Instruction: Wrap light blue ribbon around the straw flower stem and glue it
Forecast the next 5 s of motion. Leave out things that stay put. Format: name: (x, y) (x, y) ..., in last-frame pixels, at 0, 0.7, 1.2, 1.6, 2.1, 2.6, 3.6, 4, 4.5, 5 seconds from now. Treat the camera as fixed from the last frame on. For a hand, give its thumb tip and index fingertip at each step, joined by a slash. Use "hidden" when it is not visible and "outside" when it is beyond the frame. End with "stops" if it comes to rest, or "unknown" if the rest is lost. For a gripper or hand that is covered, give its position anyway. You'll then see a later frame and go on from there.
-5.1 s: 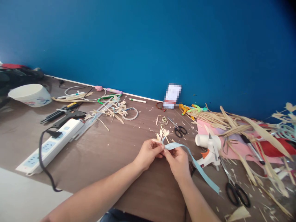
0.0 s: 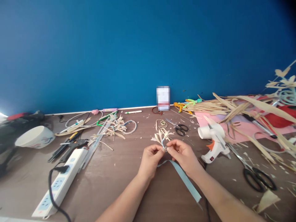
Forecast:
straw flower on thin stem: (161, 140) (170, 142) (171, 146) (171, 148) (172, 148) (165, 140) (159, 138) (161, 140) stops
light blue ribbon: (181, 174) (181, 172) (183, 174) (182, 175) (182, 175) (180, 173) (179, 143) (191, 150) (167, 152) (166, 151)
left hand: (166, 149)/(164, 153) (165, 150)/(167, 158) (172, 159)/(172, 162) (172, 160)/(173, 164) (172, 159)/(171, 162) (167, 151)/(167, 154) (162, 146)/(161, 148) (164, 148)/(165, 149) stops
right hand: (167, 148)/(167, 147) (171, 151)/(173, 153) (171, 155)/(172, 157) (171, 158)/(172, 156) (170, 157)/(171, 154) (170, 150)/(169, 149) (182, 139)/(184, 141) (168, 152)/(162, 150) (170, 151)/(165, 150) (169, 154)/(164, 154)

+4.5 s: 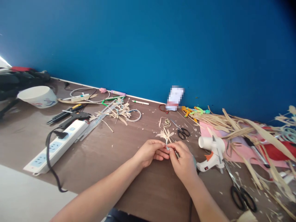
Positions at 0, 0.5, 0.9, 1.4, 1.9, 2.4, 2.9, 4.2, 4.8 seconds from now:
straw flower on thin stem: (166, 138) (164, 137) (164, 137) (162, 135) (160, 132) (159, 128) (166, 132) (157, 126) (165, 130)
light blue ribbon: (169, 149) (168, 148) (167, 147) (190, 154) (188, 155) (182, 155) (184, 163) (179, 152) (183, 151)
white hot glue gun: (215, 158) (215, 158) (215, 158) (215, 158) (215, 153) (247, 174) (199, 161) (220, 158) (224, 158)
left hand: (167, 144)/(168, 147) (166, 145)/(166, 148) (165, 146)/(165, 148) (165, 142)/(164, 148) (163, 139)/(162, 143) (160, 136)/(159, 139) (166, 141)/(166, 146) (157, 132)/(156, 137) (163, 138)/(162, 143)
right hand: (172, 149)/(167, 147) (170, 152)/(165, 150) (170, 154)/(164, 149) (215, 170)/(215, 161) (218, 163)/(212, 159) (233, 179)/(231, 173) (192, 168)/(190, 179) (214, 159)/(215, 156) (218, 162)/(219, 161)

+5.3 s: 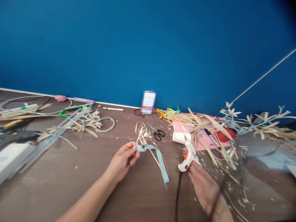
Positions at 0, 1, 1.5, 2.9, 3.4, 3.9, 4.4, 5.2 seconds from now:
straw flower on thin stem: (139, 138) (143, 141) (142, 139) (142, 140) (138, 136) (130, 143) (131, 138) (135, 136)
light blue ribbon: (158, 154) (144, 155) (143, 150) (143, 150) (144, 151) (144, 154) (142, 161) (151, 162)
small straw flower sprig: (139, 135) (139, 135) (139, 135) (139, 135) (139, 135) hidden hidden (131, 145)
left hand: (138, 146)/(137, 152) (143, 152)/(141, 150) (141, 146)/(141, 150) (140, 145)/(138, 148) (136, 143)/(135, 145) (124, 147)/(125, 150) (122, 147)/(126, 150) (137, 146)/(140, 147)
right hand: (195, 168)/(193, 162) (144, 151)/(143, 154) (145, 151)/(144, 153) (147, 148)/(145, 151) (148, 154)/(147, 159) (157, 139)/(153, 139) (143, 142)/(139, 144) (136, 146)/(137, 146)

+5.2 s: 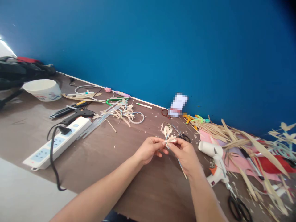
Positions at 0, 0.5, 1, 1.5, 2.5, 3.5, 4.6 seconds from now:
straw flower on thin stem: (166, 134) (166, 134) (166, 135) (171, 139) (170, 140) (170, 140) (174, 142)
light blue ribbon: (180, 162) (201, 169) (181, 165) (183, 161) (171, 155) stops
small straw flower sprig: (172, 140) (173, 139) (173, 142) (177, 148) hidden hidden (180, 154)
left hand: (168, 143)/(169, 145) (169, 144)/(170, 145) (170, 146)/(170, 147) (173, 151)/(173, 152) (174, 153)/(171, 155) stops
right hand: (168, 143)/(168, 144) (168, 141)/(170, 144) (176, 146)/(177, 138) (181, 146)/(175, 144) (174, 152)/(173, 155) (176, 154)/(173, 158) (172, 155)/(172, 154)

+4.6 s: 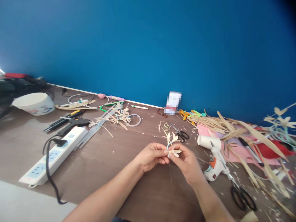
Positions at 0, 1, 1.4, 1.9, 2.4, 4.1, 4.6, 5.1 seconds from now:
straw flower on thin stem: (170, 140) (170, 141) (171, 140) (171, 140) (168, 137) (168, 138) (148, 125) (164, 134)
light blue ribbon: (168, 152) (174, 161) (172, 159) (205, 171) (183, 162) (170, 167) (177, 165) (173, 142)
small straw flower sprig: (176, 152) (177, 151) (175, 149) (176, 147) (171, 142) (171, 143) (151, 122) (167, 132)
left hand: (169, 151)/(170, 153) (172, 152)/(172, 154) (171, 151)/(172, 152) (171, 149)/(171, 152) (168, 146)/(167, 149) (167, 146)/(166, 150) (150, 131)/(148, 133) (163, 141)/(161, 145)
right hand: (170, 153)/(170, 152) (171, 152)/(171, 154) (170, 152)/(170, 149) (170, 148)/(170, 151) (197, 159)/(196, 162) (176, 186)/(178, 197) (214, 214)/(213, 219) (177, 206)/(167, 197)

